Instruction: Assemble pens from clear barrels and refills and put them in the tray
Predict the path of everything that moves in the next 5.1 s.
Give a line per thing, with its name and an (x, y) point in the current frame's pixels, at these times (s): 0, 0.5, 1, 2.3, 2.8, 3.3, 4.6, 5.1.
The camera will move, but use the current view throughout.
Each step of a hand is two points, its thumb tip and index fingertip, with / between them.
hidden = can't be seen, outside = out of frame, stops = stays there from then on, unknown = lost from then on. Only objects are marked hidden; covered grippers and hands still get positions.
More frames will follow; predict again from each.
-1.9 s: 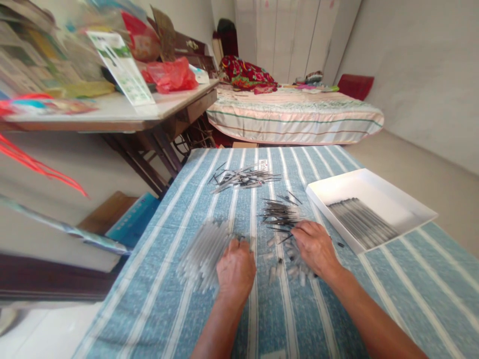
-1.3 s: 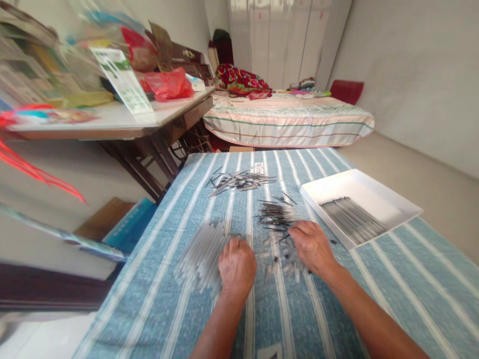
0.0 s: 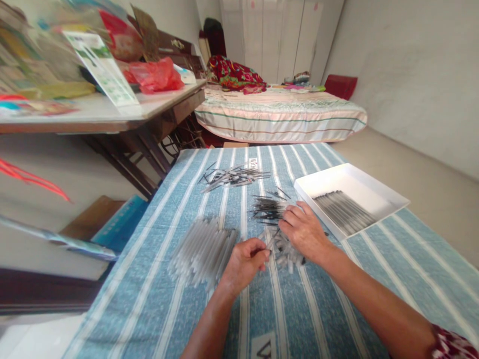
clear pen barrel: (269, 244) (267, 229) (256, 237) (264, 242) (268, 247) (268, 247) (275, 259) (274, 258)
black pen refill: (277, 225) (275, 225) (274, 251) (277, 236) (275, 237) hidden hidden hidden
left hand: (269, 252)/(268, 255) (266, 244)/(265, 245) (259, 240)/(257, 237) (267, 247)/(270, 239) (271, 251)/(275, 244) (272, 252)/(277, 248) (276, 265)/(281, 265) (276, 264)/(280, 263)
right hand: (281, 227)/(282, 228) (279, 238)/(270, 233) (278, 252)/(280, 260) (278, 240)/(277, 240) (277, 238)/(277, 234) (277, 239)/(277, 235) (282, 250)/(292, 264) (279, 250)/(288, 259)

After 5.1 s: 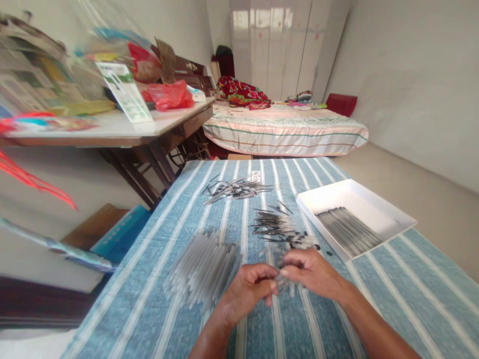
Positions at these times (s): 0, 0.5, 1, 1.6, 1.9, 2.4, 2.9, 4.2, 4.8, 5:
clear pen barrel: (276, 278) (276, 279) (276, 280) (277, 275) (277, 278) (257, 257) (235, 250) (246, 257) stops
left hand: (278, 285)/(282, 285) (276, 289)/(281, 286) (276, 289)/(280, 290) (277, 281)/(278, 293) (277, 284)/(278, 291) (259, 259)/(254, 266) (242, 246)/(239, 252) (247, 250)/(245, 255) stops
right hand: (281, 270)/(290, 281) (280, 270)/(295, 287) (281, 275)/(295, 288) (284, 263)/(298, 284) (283, 264)/(297, 284) (269, 251)/(273, 261) (267, 260)/(263, 257) (267, 273)/(271, 273) stops

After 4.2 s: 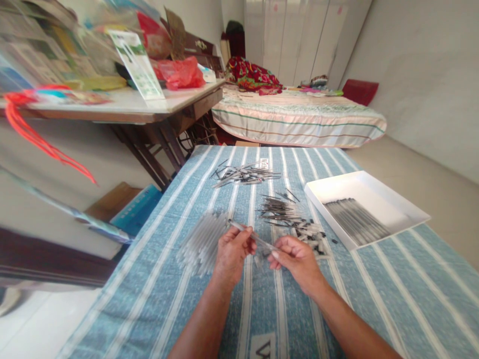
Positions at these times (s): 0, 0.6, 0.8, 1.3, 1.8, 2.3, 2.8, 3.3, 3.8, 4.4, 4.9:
clear pen barrel: (253, 236) (252, 237) (251, 237) (258, 236) (336, 206) (350, 215) hidden hidden hidden hidden hidden
left hand: (254, 229)/(252, 234) (254, 230)/(252, 235) (255, 231)/(252, 235) (261, 231)/(259, 234) (270, 234)/(268, 243) (275, 239)/(273, 245) (276, 241)/(273, 247) (292, 260)/(291, 249) (309, 286)/(312, 271) (321, 289)/(327, 277) (338, 289)/(340, 273)
right hand: (273, 252)/(276, 252) (271, 249)/(275, 252) (271, 249)/(274, 252) (273, 249)/(275, 253) (348, 215)/(347, 218) (371, 218)/(370, 222) (371, 221)/(370, 226) (313, 238)/(312, 244) (284, 239)/(287, 239) (290, 235)/(293, 235) (302, 239)/(304, 240)

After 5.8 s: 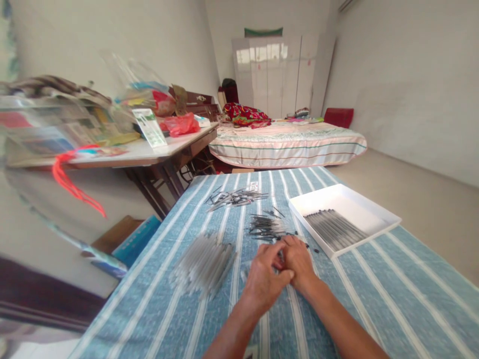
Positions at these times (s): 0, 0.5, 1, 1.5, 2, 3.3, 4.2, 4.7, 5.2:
left hand: (289, 276)/(290, 247) (277, 277)/(281, 253) (275, 276)/(285, 256) (275, 280)/(285, 258) (280, 283)/(285, 255) (281, 285)/(286, 257) (280, 284)/(287, 259) (277, 281)/(287, 256) (276, 279)/(286, 254)
right hand: (277, 254)/(278, 253) (264, 259)/(262, 257) (264, 264)/(264, 261) (265, 263)/(265, 263) (265, 265)/(264, 263) (265, 268)/(265, 264) stops

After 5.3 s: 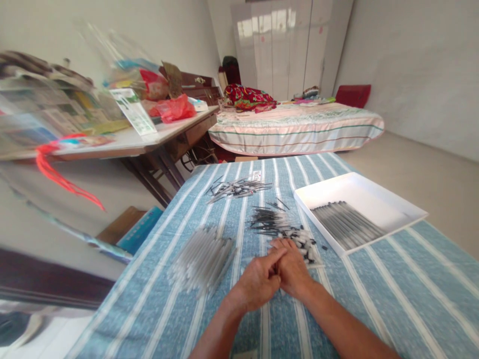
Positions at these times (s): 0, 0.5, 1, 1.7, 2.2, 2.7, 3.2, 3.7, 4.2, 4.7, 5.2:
clear pen barrel: hidden hidden hidden hidden hidden hidden hidden hidden (231, 244) (245, 256) (253, 257)
left hand: (280, 284)/(288, 252) (283, 284)/(290, 250) (286, 283)/(289, 249) (293, 289)/(294, 254) (269, 261)/(277, 248) (245, 261)/(245, 263) (256, 265)/(259, 256) (228, 254)/(226, 254) (228, 249)/(230, 252) (250, 246)/(250, 251) (258, 258)/(260, 261)
right hand: (268, 267)/(268, 261) (270, 266)/(269, 261) (270, 265)/(270, 260) (271, 265)/(271, 260) (269, 262)/(271, 260) (271, 254)/(273, 259) (277, 248)/(278, 251) (274, 254)/(275, 254) (273, 256)/(273, 257) (272, 258)/(272, 259) (269, 260)/(265, 260)

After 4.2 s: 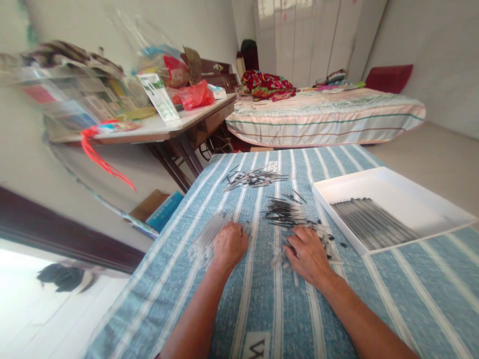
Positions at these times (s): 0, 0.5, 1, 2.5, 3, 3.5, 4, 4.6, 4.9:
clear pen barrel: (245, 229) (260, 242) (268, 244) (255, 247) (255, 245) (257, 244) stops
left hand: (243, 234)/(245, 237) (265, 232)/(264, 237) (273, 245)/(274, 248) (263, 238)/(265, 242) (262, 236)/(264, 239) (265, 237)/(265, 244) (265, 239)/(265, 242) stops
right hand: (287, 245)/(287, 246) (286, 246)/(286, 247) (283, 248)/(279, 248) (279, 264)/(277, 263) (289, 237)/(285, 241) (290, 226)/(288, 227) (290, 216)/(285, 218) (291, 211)/(284, 213) (292, 211)/(285, 214)

